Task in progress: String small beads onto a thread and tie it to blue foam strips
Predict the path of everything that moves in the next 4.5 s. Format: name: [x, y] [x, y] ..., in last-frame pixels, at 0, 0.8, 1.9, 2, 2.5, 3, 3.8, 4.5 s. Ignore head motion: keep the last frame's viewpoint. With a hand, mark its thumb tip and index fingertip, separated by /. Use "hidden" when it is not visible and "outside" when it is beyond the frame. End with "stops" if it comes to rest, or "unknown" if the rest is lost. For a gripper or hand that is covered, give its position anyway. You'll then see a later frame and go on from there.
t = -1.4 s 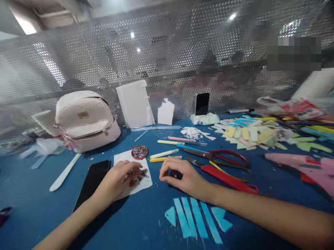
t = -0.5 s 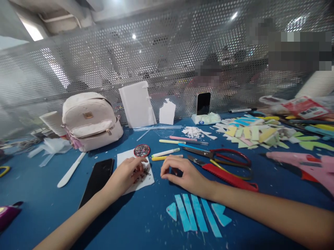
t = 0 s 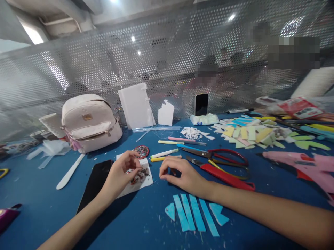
small bead: [141, 168] [152, 188] [151, 186] [151, 186] [153, 186] [157, 187] [154, 188] [152, 190]
left hand: [141, 167]/[140, 158] [150, 186]/[150, 172] [149, 184]/[147, 170] [149, 184]/[148, 170] [151, 184]/[150, 172] [156, 185]/[155, 174] [151, 185]/[152, 177] [147, 186]/[147, 178]
right hand: [159, 175]/[161, 178] [163, 180]/[163, 184] [164, 178]/[165, 182] [164, 178]/[165, 182] [163, 181]/[163, 185] [160, 183]/[160, 186] [163, 181]/[163, 184] [163, 182]/[164, 185]

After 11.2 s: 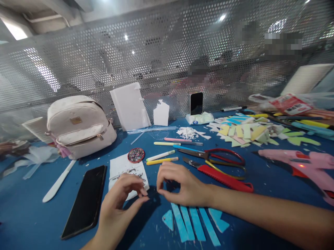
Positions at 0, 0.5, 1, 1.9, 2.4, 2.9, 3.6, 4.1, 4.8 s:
thin clear thread: [156, 192] [156, 192] [156, 192] [157, 190] [156, 192] [154, 200] [156, 173] [154, 195] [155, 189]
left hand: [145, 195]/[144, 184] [145, 194]/[144, 185] [146, 194]/[144, 184] [148, 196]/[143, 184] [149, 198]/[146, 190] [152, 200]/[151, 203] [154, 204]/[154, 209] [153, 200]/[154, 204] [153, 199]/[153, 193]
right hand: [160, 189]/[161, 193] [160, 188]/[161, 192] [160, 189]/[162, 193] [159, 187]/[161, 193] [159, 190]/[159, 192] [156, 199]/[156, 199] [161, 172]/[157, 174] [155, 198]/[155, 195] [157, 188]/[158, 189]

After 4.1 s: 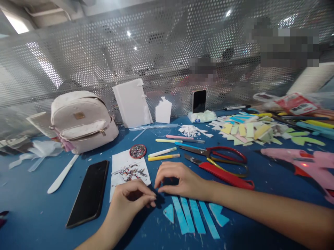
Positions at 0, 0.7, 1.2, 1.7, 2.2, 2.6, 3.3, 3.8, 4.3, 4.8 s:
thin clear thread: [156, 190] [157, 184] [157, 181] [158, 181] [159, 188] stops
left hand: [155, 195]/[156, 198] [155, 194]/[155, 188] [155, 195]/[149, 170] [152, 187]/[146, 172] [153, 189]/[147, 172] [153, 191]/[146, 173] [154, 191]/[147, 174] [152, 189]/[147, 172] [151, 191]/[149, 174] [152, 192]/[150, 176]
right hand: [157, 192]/[157, 190] [159, 183]/[160, 184] [161, 180]/[161, 182] [161, 180]/[162, 182] [163, 184]/[163, 188] stops

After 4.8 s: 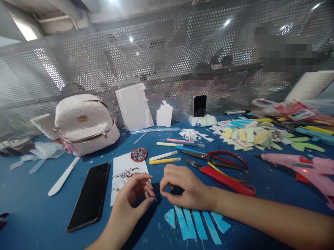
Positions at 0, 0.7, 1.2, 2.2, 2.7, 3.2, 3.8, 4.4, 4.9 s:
thin clear thread: [160, 194] [159, 193] [159, 200] [160, 190] [162, 176] [162, 174] [158, 188] [158, 184] [158, 185]
left hand: [153, 196]/[151, 180] [154, 195]/[152, 178] [158, 198]/[153, 179] [157, 202]/[156, 185] [157, 205]/[166, 198] [159, 211]/[171, 205] [157, 207]/[166, 199] [133, 174]/[136, 178] [137, 178]/[139, 182]
right hand: [164, 189]/[165, 193] [163, 190]/[164, 194] [160, 197]/[162, 199] [164, 190]/[163, 194] [166, 178]/[164, 179] [165, 175]/[163, 176] [160, 189]/[161, 191] [161, 182]/[161, 185] [161, 183]/[161, 186]

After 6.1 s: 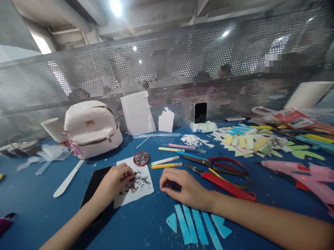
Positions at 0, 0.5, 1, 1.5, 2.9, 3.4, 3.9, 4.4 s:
thin clear thread: [160, 190] [159, 189] [160, 189] [161, 187] [165, 179] [165, 180] [161, 193] [159, 197]
small bead: hidden [134, 174] [149, 186] [149, 191] [148, 188] [148, 188] [154, 194] [160, 198]
left hand: [130, 175]/[132, 179] [132, 174]/[133, 176] [145, 186]/[149, 186] [147, 190]/[151, 184] [146, 187]/[146, 177] [145, 187]/[145, 177] [151, 193]/[152, 185] [158, 197]/[154, 190]
right hand: [163, 187]/[163, 191] [163, 187]/[163, 191] [163, 187]/[162, 189] [165, 186]/[164, 188] [169, 178]/[170, 181] [169, 180]/[170, 182] [165, 192]/[165, 194] [162, 197]/[160, 196]

